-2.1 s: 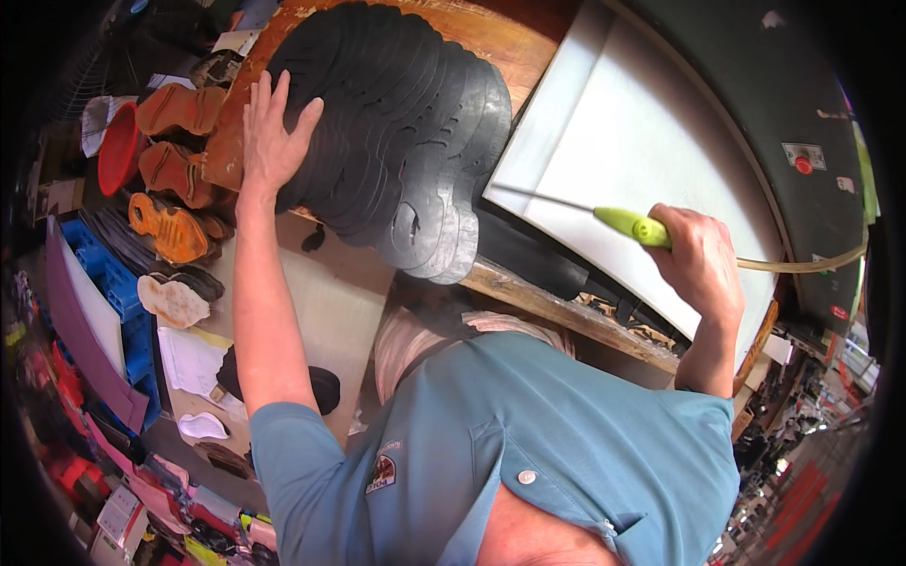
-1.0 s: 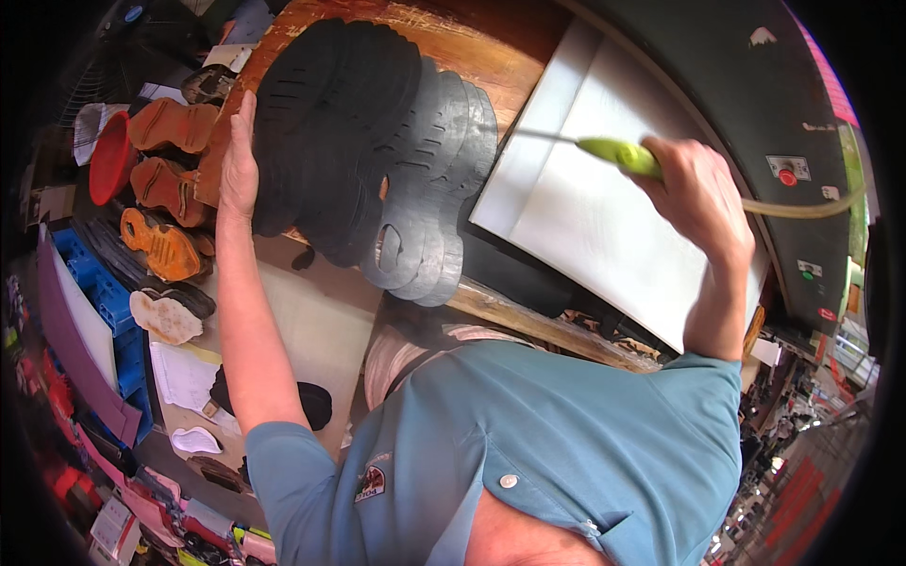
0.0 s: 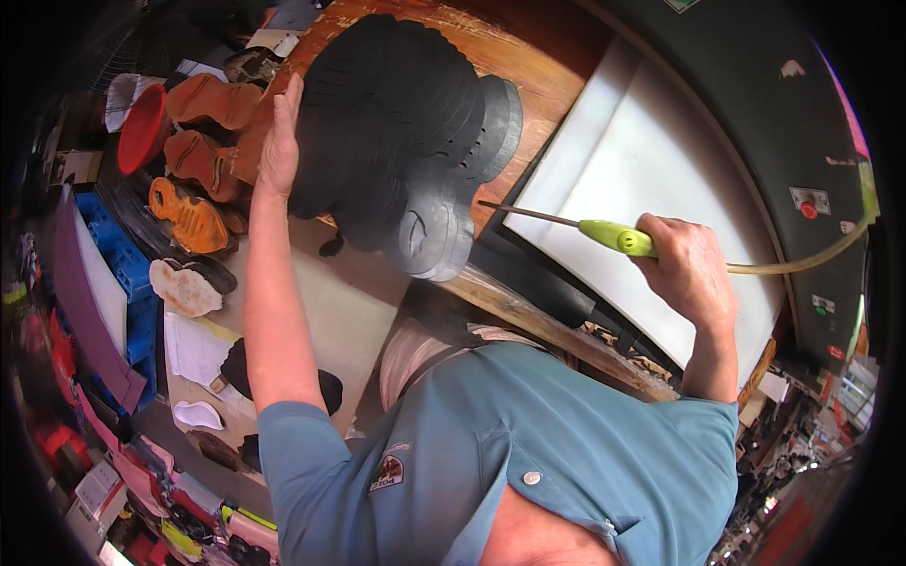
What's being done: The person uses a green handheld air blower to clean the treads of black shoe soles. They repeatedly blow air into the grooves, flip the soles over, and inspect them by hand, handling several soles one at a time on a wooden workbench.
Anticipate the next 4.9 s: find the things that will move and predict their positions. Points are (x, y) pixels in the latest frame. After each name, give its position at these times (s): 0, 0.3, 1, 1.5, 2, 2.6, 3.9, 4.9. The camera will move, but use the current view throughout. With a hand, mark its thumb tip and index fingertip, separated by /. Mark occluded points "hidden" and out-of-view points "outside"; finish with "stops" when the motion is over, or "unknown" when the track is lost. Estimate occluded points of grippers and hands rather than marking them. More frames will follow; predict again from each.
green air blower gun: (617, 238) (500, 203) (531, 51) outside stops
stack of black shoe soles: (396, 141) (394, 138) (402, 139) (402, 142) (390, 146) (395, 131) (387, 156) (267, 238)
left hand: (266, 96)/(295, 75) (261, 97)/(291, 76) (293, 104)/(299, 78) (319, 110)/(299, 78) (339, 126)/(306, 82) (363, 112)/(322, 91) (401, 169)/(381, 115) (174, 274)/(207, 217)
right hand: (638, 249)/(649, 239) (540, 203)/(546, 194) (536, 69)/(552, 63) (495, 123)/(531, 105) (465, 118)/(466, 126) (378, 96)/(396, 85) (444, 95)/(445, 81) (333, 339)/(309, 269)

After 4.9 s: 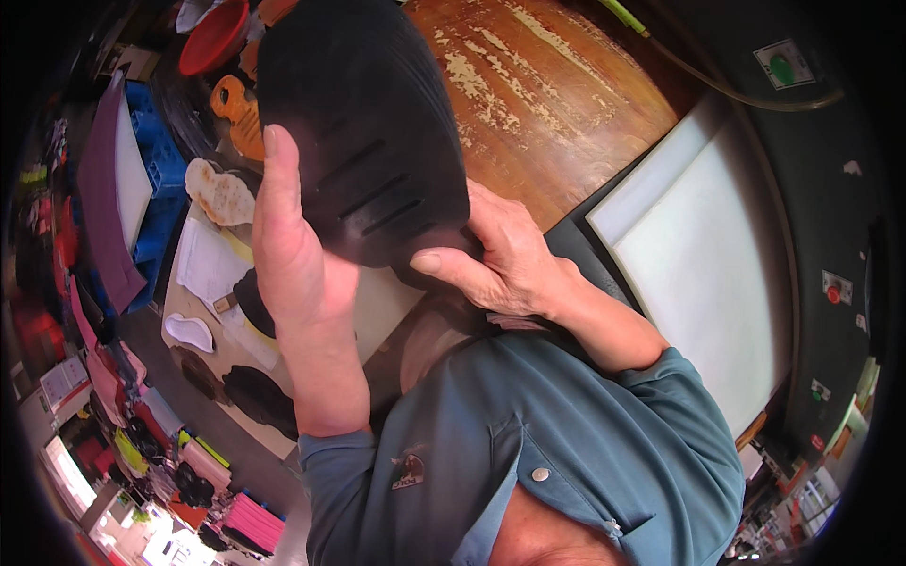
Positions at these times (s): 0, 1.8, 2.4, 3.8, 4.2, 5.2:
stack of black shoe soles: (365, 149) (299, 303) stops
stack of black shoe soles: (263, 399) (279, 391) (281, 393) (284, 386) (277, 388) (272, 380)
left hand: (262, 139)/(315, 100) (264, 397)/(275, 393) (262, 400)/(270, 394) (274, 413)/(280, 391) (274, 422)/(278, 398) (273, 424)/(268, 401)
right hand: (418, 271)/(410, 192) (319, 325)/(334, 286) (274, 403)/(281, 364) (272, 391)/(287, 351) (258, 400)/(259, 365) (258, 390)/(257, 370)

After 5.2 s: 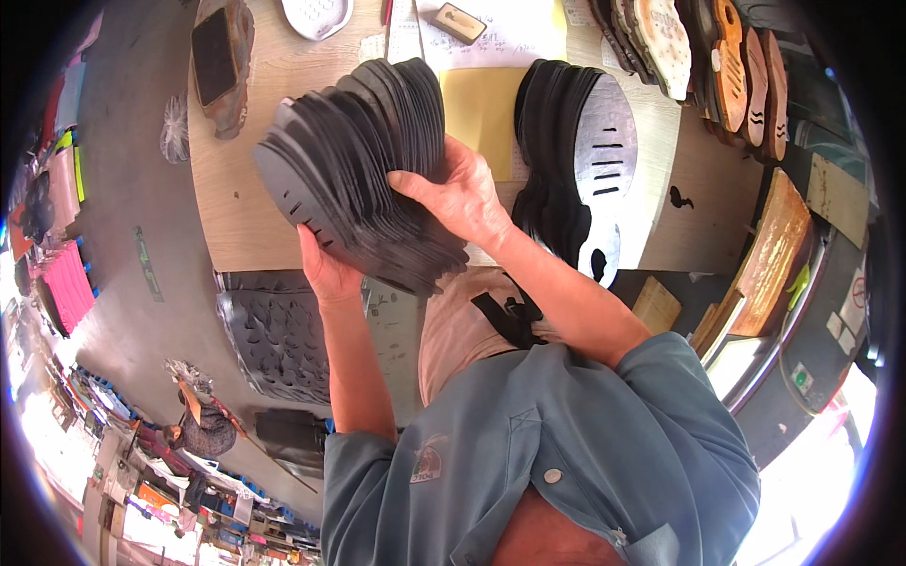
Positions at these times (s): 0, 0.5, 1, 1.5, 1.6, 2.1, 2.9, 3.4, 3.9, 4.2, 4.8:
stack of black shoe soles: (382, 173) (421, 141) (516, 146) (665, 231) (685, 256) (728, 285) (762, 351) (754, 347) stops
small stack of black shoe soles: hidden (324, 194) (356, 195) stops
left hand: (290, 229)/(315, 187) (274, 241)/(296, 205) (261, 206)/(247, 202) (628, 256)/(606, 172) (654, 275)/(639, 188) (700, 297)/(685, 258) (741, 386)/(761, 333) (745, 370)/(759, 325) (765, 312)/(752, 316) (765, 308)/(753, 314) (764, 310)/(757, 325)
right hand: (390, 180)/(399, 145) (426, 156)/(439, 125) (571, 193)/(553, 123) (663, 297)/(650, 215) (681, 299)/(670, 232) (745, 339)/(732, 283) (759, 381)/(757, 338) (753, 361)/(756, 336) (759, 374)/(765, 353) (757, 376)/(761, 356) (752, 378)/(755, 360)

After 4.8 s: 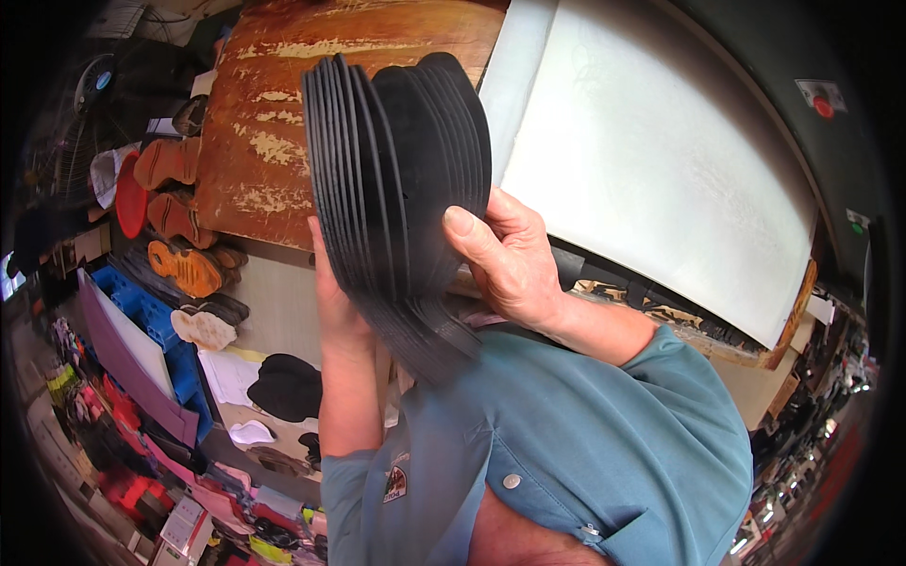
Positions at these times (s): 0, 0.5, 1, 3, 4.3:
green air blower gun: hidden hidden hidden (590, 257) (631, 208)
stack of black shoe soles: (396, 205) (431, 174) (438, 161) (412, 180) (392, 173)
left hand: (305, 235)/(358, 194) (343, 152)/(395, 150) (456, 204)/(406, 129) (364, 173)/(355, 126) (396, 180)/(354, 118)
right hand: (448, 218)/(421, 186) (476, 183)/(452, 165) (534, 113)/(547, 120) (625, 254)/(626, 235) (642, 220)/(649, 204)

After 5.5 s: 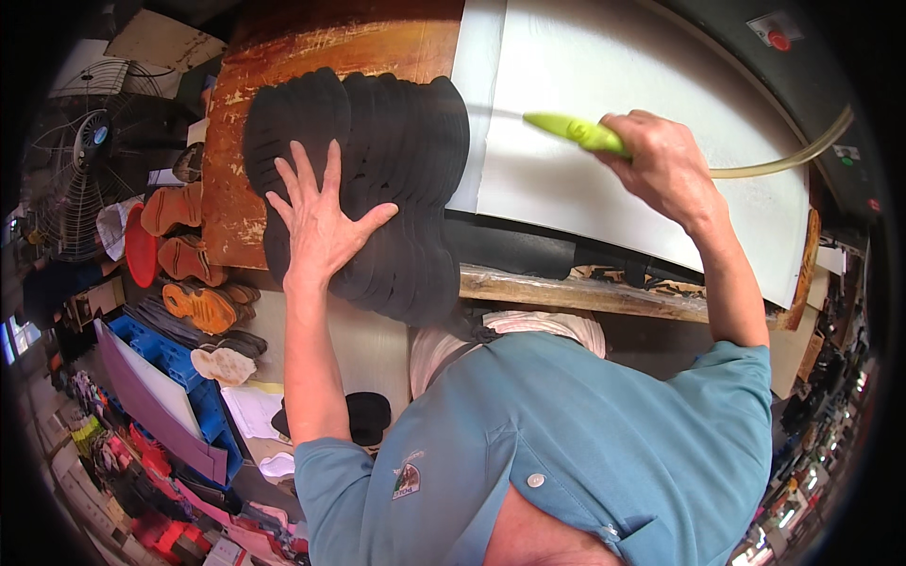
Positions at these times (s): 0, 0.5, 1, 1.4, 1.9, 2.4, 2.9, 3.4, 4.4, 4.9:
green air blower gun: (578, 132) (601, 200) (603, 185) (605, 225) (616, 207) (599, 220) (540, 240) (446, 232) (542, 165) (347, 110)
stack of black shoe soles: hidden (361, 190) (354, 186) (350, 186) (344, 186) (339, 186) stops
right hand: (597, 153)/(605, 138) (626, 208)/(629, 191) (621, 210)/(627, 194) (622, 243)/(627, 225) (638, 221)/(643, 206) (617, 247)/(617, 227) (582, 251)/(581, 230) (484, 226)/(491, 210) (564, 188)/(579, 174) (373, 127)/(395, 110)

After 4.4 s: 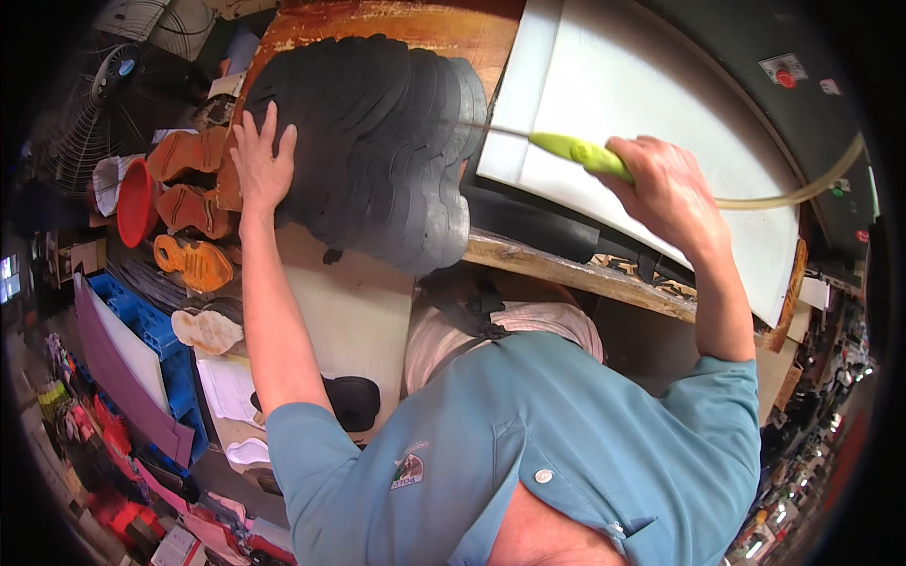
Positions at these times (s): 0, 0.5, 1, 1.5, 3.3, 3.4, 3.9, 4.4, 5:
green air blower gun: (580, 153) (405, 73) (631, 127) (516, 185) hidden hidden hidden outside hidden
stack of black shoe soles: (368, 149) (364, 149) (368, 148) (373, 148) (348, 141) (347, 136) (325, 118) (269, 143) (341, 127)
left hand: (291, 127)/(270, 101) (262, 127)/(262, 108) unknown
right hand: (603, 172)/(617, 162) (435, 90)/(457, 79) (654, 145)/(674, 137) (550, 192)/(549, 173) (415, 147)/(412, 155) (401, 115)/(390, 130) (300, 110)/(320, 123) (267, 167)/(259, 137) (361, 51)/(365, 38)

